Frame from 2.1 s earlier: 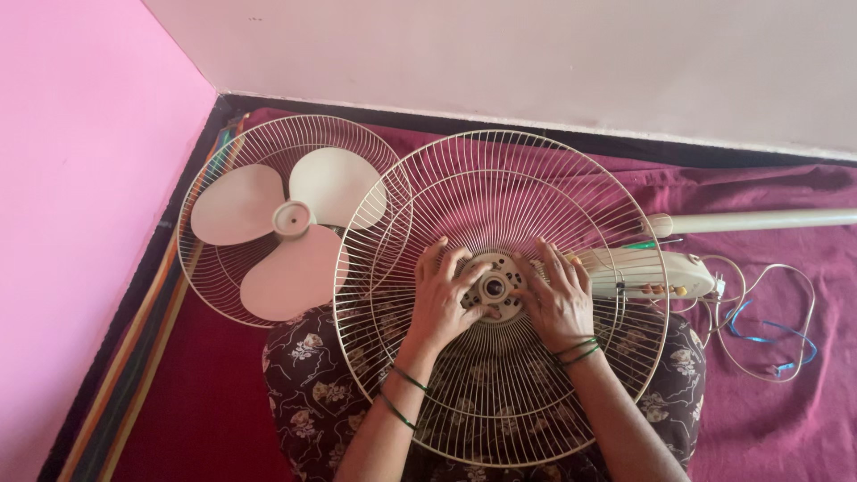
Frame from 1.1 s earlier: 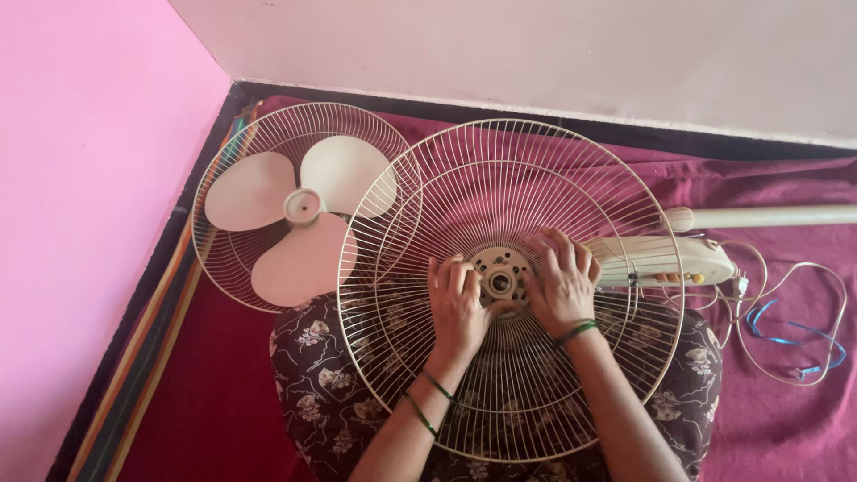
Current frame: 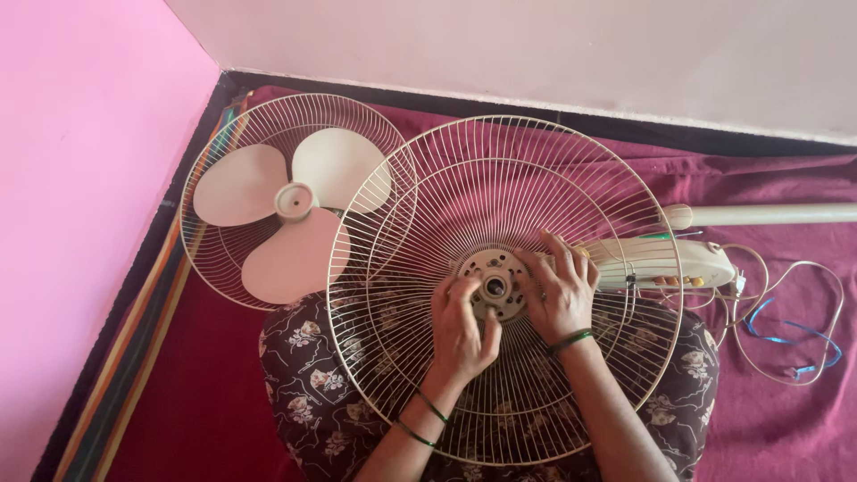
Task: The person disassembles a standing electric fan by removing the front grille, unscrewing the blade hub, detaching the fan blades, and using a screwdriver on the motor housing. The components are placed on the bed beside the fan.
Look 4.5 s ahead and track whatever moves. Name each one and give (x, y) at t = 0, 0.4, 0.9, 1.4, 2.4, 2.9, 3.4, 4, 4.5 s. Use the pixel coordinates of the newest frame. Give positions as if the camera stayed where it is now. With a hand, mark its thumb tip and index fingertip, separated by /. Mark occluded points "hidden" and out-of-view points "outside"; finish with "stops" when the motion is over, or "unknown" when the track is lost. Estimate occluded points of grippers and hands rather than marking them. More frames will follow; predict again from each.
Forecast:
white wire rear fan grille: (501, 288) (497, 286) (499, 288) (502, 285) (502, 287) (500, 285) (500, 285) (479, 268) (488, 274)
small plastic lock nut ring: (494, 287) (491, 286) (494, 286) (497, 284) (498, 287) (493, 285) (476, 283) (286, 234) (270, 247)
left hand: (486, 304)/(479, 283) (482, 304)/(467, 268) (490, 313)/(470, 286) (485, 310)/(469, 276) (511, 321)/(481, 266) (503, 307)/(479, 268) (483, 313)/(456, 266) (341, 267)/(275, 267) (369, 267)/(313, 248)
right hand: (519, 273)/(520, 250) (508, 304)/(516, 251) (525, 288)/(524, 250) (526, 276)/(531, 242) (517, 287)/(522, 246) (512, 285)/(506, 251) (460, 300)/(441, 254) (279, 237)/(273, 239) (314, 206)/(298, 195)

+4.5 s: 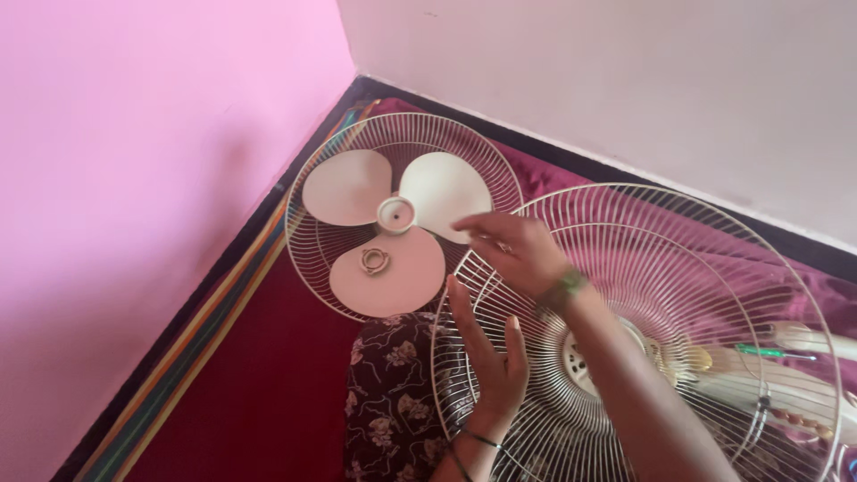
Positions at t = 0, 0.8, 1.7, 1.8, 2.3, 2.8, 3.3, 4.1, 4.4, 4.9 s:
white wire rear fan grille: (623, 355) (623, 362) (640, 311) (648, 309) (621, 196) (464, 148) (395, 163) (387, 193) (398, 190) (418, 206)
left hand: (510, 316)/(463, 283) (491, 304)/(457, 268) (493, 277)/(475, 215) (492, 265)/(475, 209) (435, 204)/(414, 142) (329, 234)/(280, 183) (325, 251)/(275, 242) (356, 273)/(335, 278) (373, 266)/(359, 272) (419, 280)/(443, 270)
right hand: (476, 242)/(461, 226) (789, 426)/(836, 394) (822, 344)/(846, 298) (852, 338)/outside (827, 234)/outside (613, 185)/(622, 153) (514, 212)/(528, 185) (486, 221)/(494, 208) (489, 226)/(488, 220) (501, 241)/(496, 237)

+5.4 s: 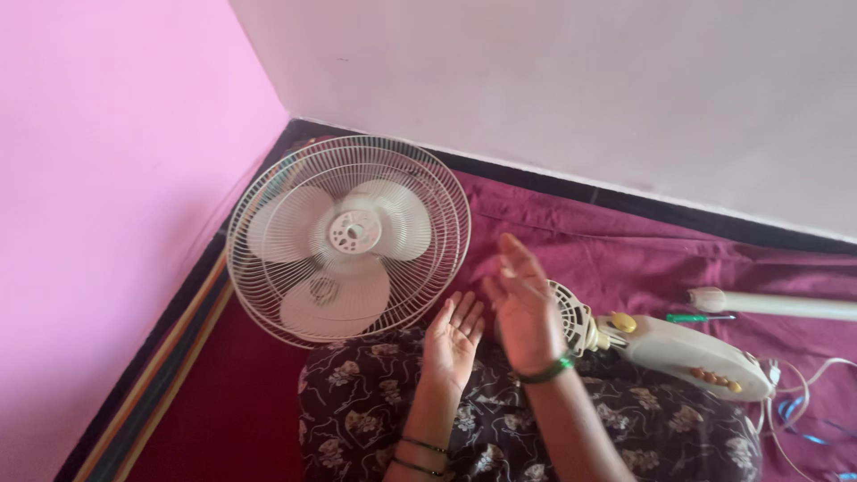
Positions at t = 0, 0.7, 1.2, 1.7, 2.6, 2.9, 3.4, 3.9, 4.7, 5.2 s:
cream fan motor housing with control column: (603, 332) (557, 322) (541, 303) (532, 279) (539, 303) (541, 311) (554, 312) (548, 323) (549, 331) (555, 329)
green-handled screwdriver: (699, 317) (699, 317) hidden hidden (725, 317) (717, 322) (693, 307) (624, 308) (620, 314) (610, 324)
left hand: (446, 301)/(457, 293) (572, 377)/(520, 283) (577, 353)/(522, 276) (575, 337)/(521, 274) (593, 333)/(542, 271) (594, 334)/(546, 270) (590, 344)/(541, 279) (574, 365)/(536, 282) (575, 371)/(539, 289) (576, 376)/(538, 291)
right hand: (497, 271)/(497, 239) (563, 336)/(581, 295) (553, 326)/(559, 282) (558, 306)/(550, 266) (665, 323)/(672, 318) (668, 331)/(667, 325) (717, 301)/(710, 292) (636, 309)/(632, 297) (625, 311)/(616, 297) (615, 324)/(603, 310)

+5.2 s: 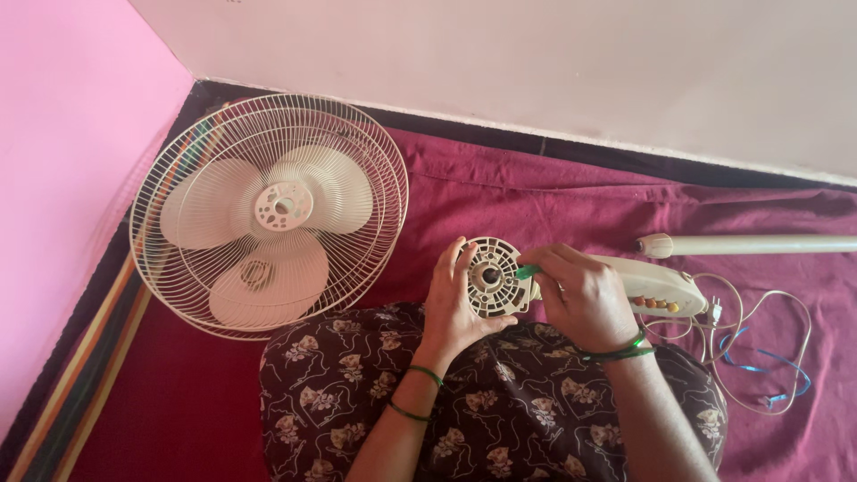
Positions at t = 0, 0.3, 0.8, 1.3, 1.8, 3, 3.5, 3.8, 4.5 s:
green-handled screwdriver: (528, 272) (521, 273) (530, 264) (546, 269) (540, 264) (532, 270) (529, 268) (519, 273) (501, 271)
left hand: (514, 324)/(471, 245) (514, 326)/(474, 246) (519, 337)/(493, 250) (522, 330)/(484, 248) (521, 317)/(483, 250) (514, 303)/(486, 251) (512, 299)/(483, 250) stops
right hand: (537, 271)/(525, 258) (526, 260)/(517, 252) (530, 246)/(514, 237) (560, 250)/(560, 252) (559, 249)/(560, 250) (524, 266)/(536, 262) (526, 266)/(535, 262) (528, 272)/(535, 273) (500, 271)/(513, 268)

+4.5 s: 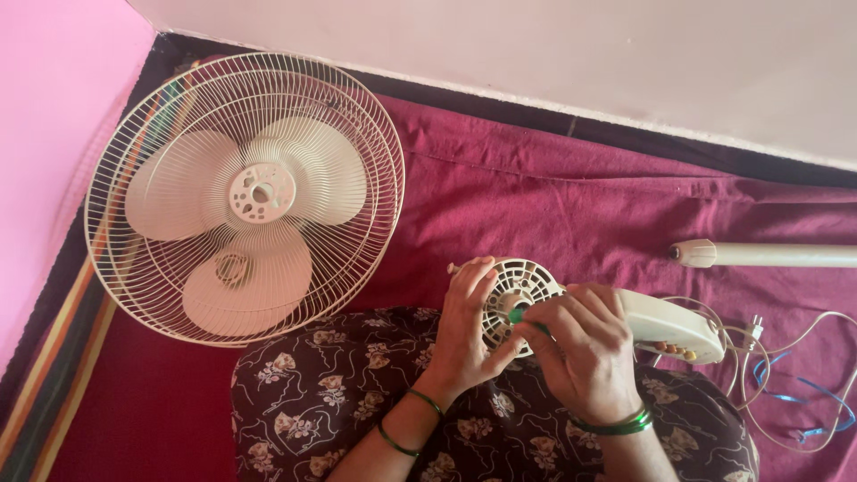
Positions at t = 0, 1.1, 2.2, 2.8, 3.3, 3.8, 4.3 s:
green-handled screwdriver: (521, 317) (530, 329) (552, 334) stops
left hand: (528, 333)/(495, 272) (539, 363)/(499, 269) (537, 357)/(491, 262) (528, 362)/(493, 256) (530, 365)/(498, 259) (523, 363)/(497, 260) (514, 360)/(488, 257)
right hand: (520, 319)/(537, 315) (531, 336)/(544, 325) (556, 333)/(570, 327) (552, 331)/(564, 326) (552, 331)/(565, 323) (560, 324)/(575, 323) (560, 324)/(570, 323)

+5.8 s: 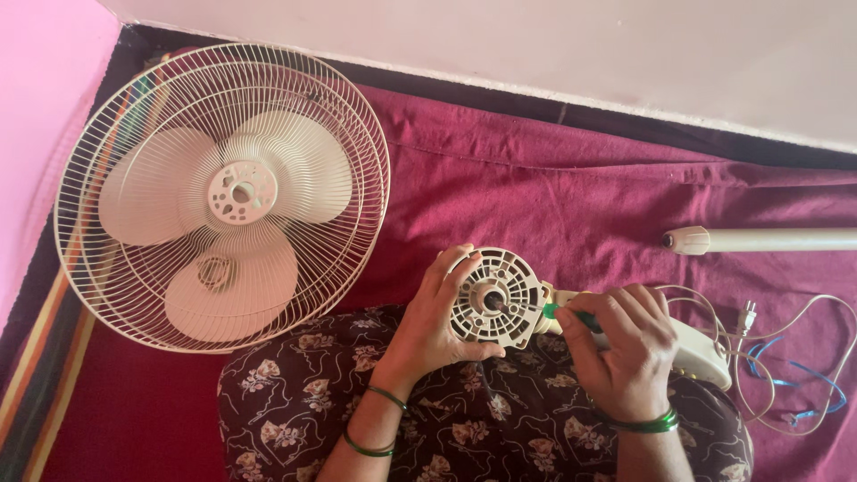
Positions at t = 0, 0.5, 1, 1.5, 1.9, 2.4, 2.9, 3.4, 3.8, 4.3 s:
green-handled screwdriver: (553, 311) (552, 309) (551, 296) (548, 296) (532, 282) (512, 280) (540, 293) (521, 287) (515, 279) (552, 290)
right hand: (565, 308)/(578, 307) (564, 309)/(580, 304) (557, 301)/(568, 295) (557, 302)/(571, 295) (536, 290)/(544, 279) (510, 292)/(519, 280) (539, 293)/(548, 288) (518, 292)/(531, 279) (519, 290)/(528, 277) (559, 295)/(571, 290)

